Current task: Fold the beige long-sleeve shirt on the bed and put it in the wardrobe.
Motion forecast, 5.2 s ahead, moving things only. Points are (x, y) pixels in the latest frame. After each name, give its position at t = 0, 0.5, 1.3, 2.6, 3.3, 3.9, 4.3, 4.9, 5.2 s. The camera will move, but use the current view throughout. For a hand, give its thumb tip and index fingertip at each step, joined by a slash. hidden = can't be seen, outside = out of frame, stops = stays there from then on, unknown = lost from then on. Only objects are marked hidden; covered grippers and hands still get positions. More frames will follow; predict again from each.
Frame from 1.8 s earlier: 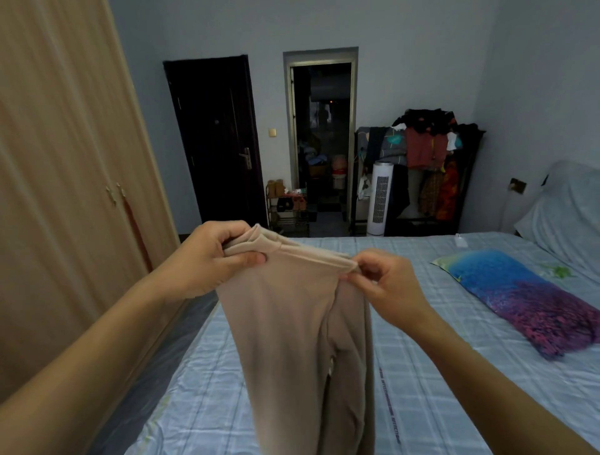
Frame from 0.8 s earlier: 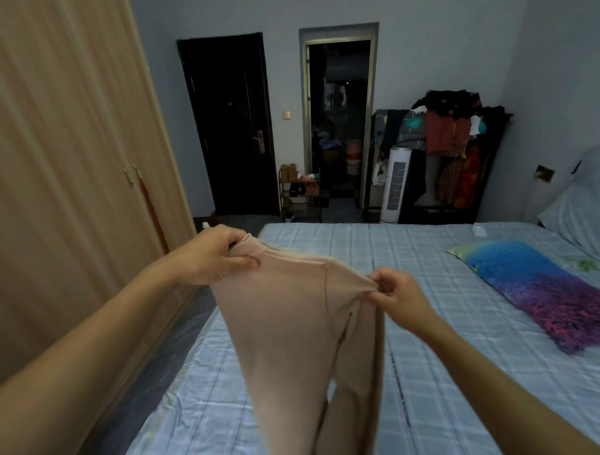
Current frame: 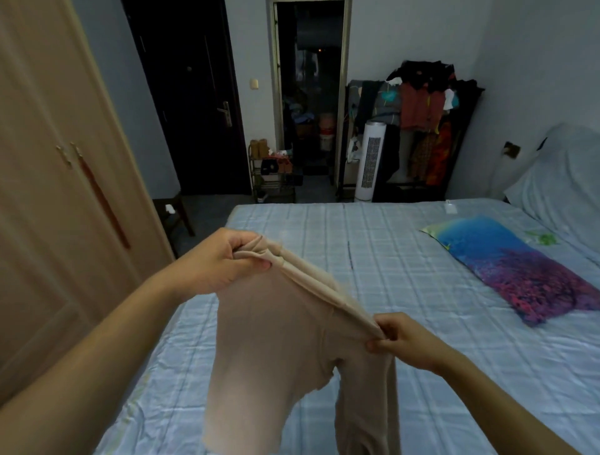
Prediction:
beige long-sleeve shirt: (277, 361) (301, 295) (311, 308) outside (308, 422) (315, 411) (325, 411) (333, 420) (345, 420)
left hand: (273, 261)/(267, 268) (270, 218)/(253, 226) (256, 306)/(267, 305) outside (372, 414)/(373, 402) (371, 409)/(375, 401) (406, 420)/(412, 412) outside/(450, 454) (448, 440)/(453, 433)
right hand: (367, 346)/(375, 343) (354, 270)/(357, 267) (367, 316)/(364, 316) outside (396, 419)/(405, 413) (386, 404)/(386, 409) (427, 401)/(425, 407) outside/(459, 452) (464, 431)/(465, 432)

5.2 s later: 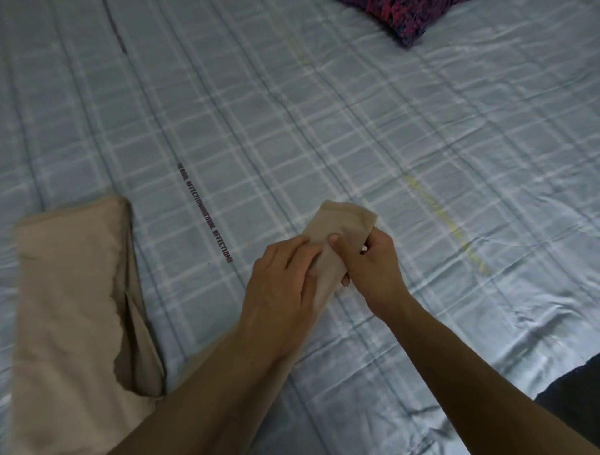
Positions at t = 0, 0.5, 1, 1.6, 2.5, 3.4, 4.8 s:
beige long-sleeve shirt: (84, 361) (82, 364) (69, 357) (65, 353) outside (72, 397) (46, 352)
left hand: (309, 267)/(318, 248) (288, 295)/(282, 272) (280, 276)/(279, 273) (263, 258)/(266, 240) outside (80, 336)/(51, 335) outside
right hand: (334, 237)/(336, 235) (287, 315)/(291, 293) (297, 298)/(295, 287) (301, 259)/(301, 252) outside (109, 356)/(118, 355) (35, 248)/(40, 255)

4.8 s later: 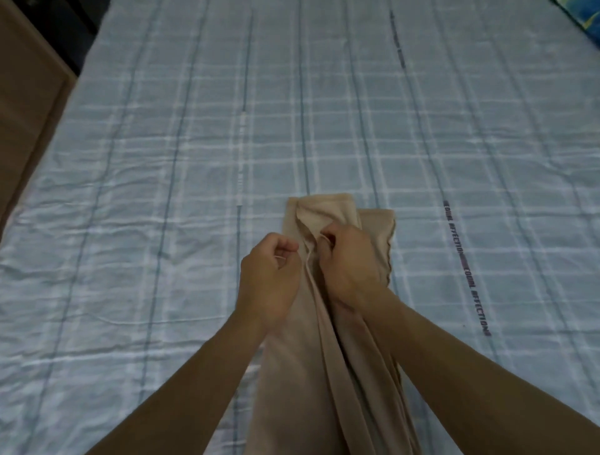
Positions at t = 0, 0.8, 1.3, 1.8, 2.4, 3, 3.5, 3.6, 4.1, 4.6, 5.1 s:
beige long-sleeve shirt: (319, 352) (340, 365) (338, 404) (337, 445) outside outside outside outside outside outside outside
left hand: (291, 250)/(298, 246) (333, 276)/(336, 261) (310, 415)/(315, 411) outside outside outside outside/(329, 439) outside/(323, 409) (341, 440)/(356, 385) outside outside
right hand: (323, 237)/(321, 245) (378, 279)/(370, 264) (372, 435)/(378, 370) outside outside outside outside outside outside/(378, 400) (388, 442)/(378, 397) outside

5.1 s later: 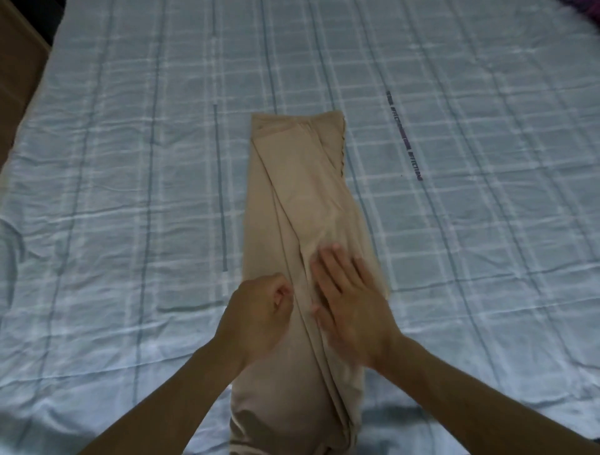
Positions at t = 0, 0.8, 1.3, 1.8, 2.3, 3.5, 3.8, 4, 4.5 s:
beige long-sleeve shirt: (305, 272) (300, 291) (293, 253) (300, 178) (296, 167) (300, 175) (299, 174) (300, 177) (289, 211)
left hand: (287, 292)/(294, 301) (240, 440)/(256, 430) (255, 292)/(245, 302) (254, 116)/(253, 128) (288, 148)/(285, 129) (291, 215)/(292, 189) (278, 251)/(286, 217) (273, 231)/(284, 216) (262, 253)/(271, 256)
right hand: (316, 300)/(319, 259) (346, 440)/(337, 379) (352, 316)/(361, 290) (343, 126)/(341, 121) (303, 168)/(309, 142) (303, 223)/(309, 190) (321, 234)/(321, 203) (334, 235)/(323, 205) (332, 271)/(321, 249)

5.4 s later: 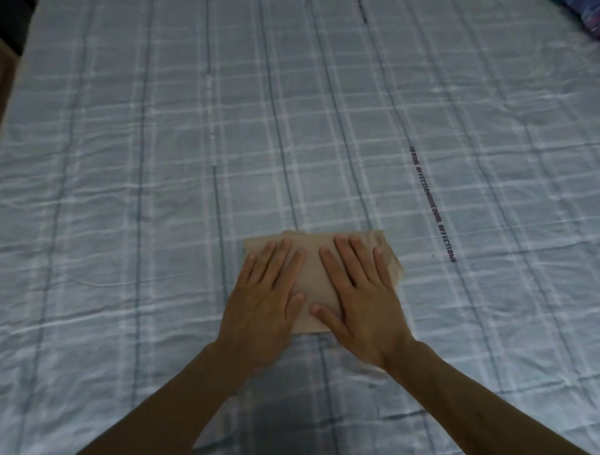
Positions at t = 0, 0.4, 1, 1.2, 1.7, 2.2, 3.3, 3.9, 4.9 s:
beige long-sleeve shirt: (317, 280) (317, 277) (321, 268) (317, 277) (118, 203) hidden hidden hidden hidden
left hand: (298, 289)/(297, 253) (301, 287)/(306, 251) (293, 303)/(312, 260) (271, 341)/(288, 300) unknown
right hand: (315, 301)/(329, 250) (317, 291)/(329, 245) (337, 309)/(331, 269) (341, 324)/(340, 280) unknown

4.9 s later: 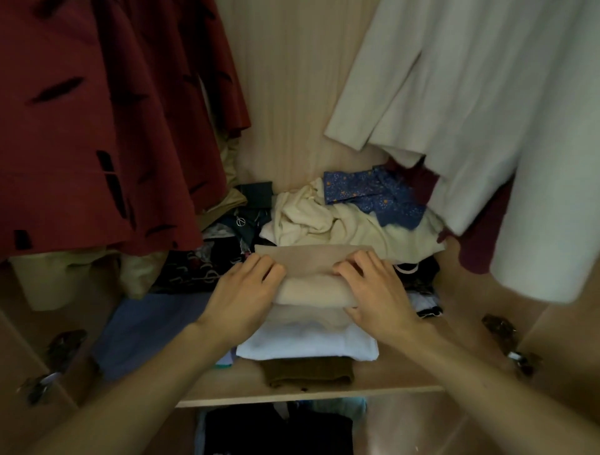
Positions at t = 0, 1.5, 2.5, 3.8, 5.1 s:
beige long-sleeve shirt: (309, 281) (312, 313) (315, 300) (318, 347) hidden
left hand: (258, 309)/(272, 285) (303, 294)/(298, 275) (311, 310)/(303, 292) (326, 259)/(306, 219) unknown
right hand: (349, 309)/(337, 273) (316, 293)/(323, 277) (329, 293)/(329, 276) (404, 282)/(411, 239) unknown

